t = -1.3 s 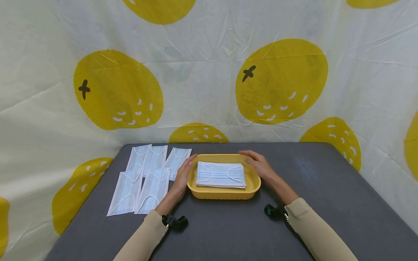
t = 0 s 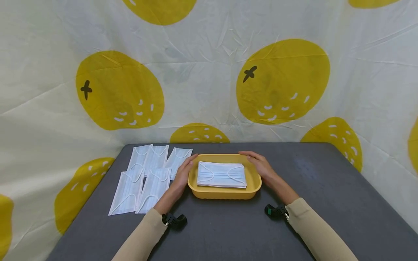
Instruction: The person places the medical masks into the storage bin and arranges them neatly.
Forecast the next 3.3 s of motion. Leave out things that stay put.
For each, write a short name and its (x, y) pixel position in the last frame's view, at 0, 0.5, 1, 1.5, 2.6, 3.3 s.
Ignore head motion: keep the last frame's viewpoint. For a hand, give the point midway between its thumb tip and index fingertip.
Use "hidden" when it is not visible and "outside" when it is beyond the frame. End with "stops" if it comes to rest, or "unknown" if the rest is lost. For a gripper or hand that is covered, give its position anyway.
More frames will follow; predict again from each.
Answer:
left hand: (198, 158) (188, 150) (157, 143) (135, 148) (135, 159) (136, 159)

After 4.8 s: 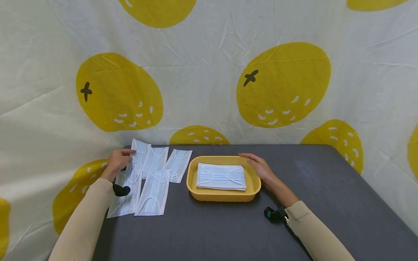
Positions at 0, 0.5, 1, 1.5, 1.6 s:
light blue medical mask: (138, 156) (138, 150) (135, 138) (142, 134) (145, 133)
left hand: (136, 155) (135, 150) (131, 138) (142, 132) (145, 131)

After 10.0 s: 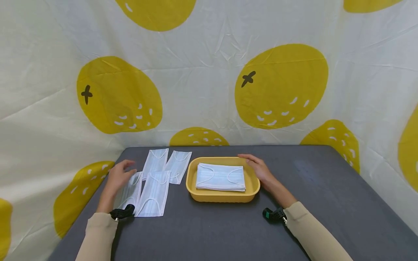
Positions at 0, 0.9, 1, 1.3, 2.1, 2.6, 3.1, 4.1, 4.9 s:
light blue medical mask: (130, 194) (128, 194) (129, 196) (130, 196) (128, 190) (127, 187) (124, 181) (129, 171) (139, 161)
left hand: (137, 167) (129, 177) (129, 177) (130, 178) (132, 181) (131, 180) (131, 178) (135, 166) (144, 156)

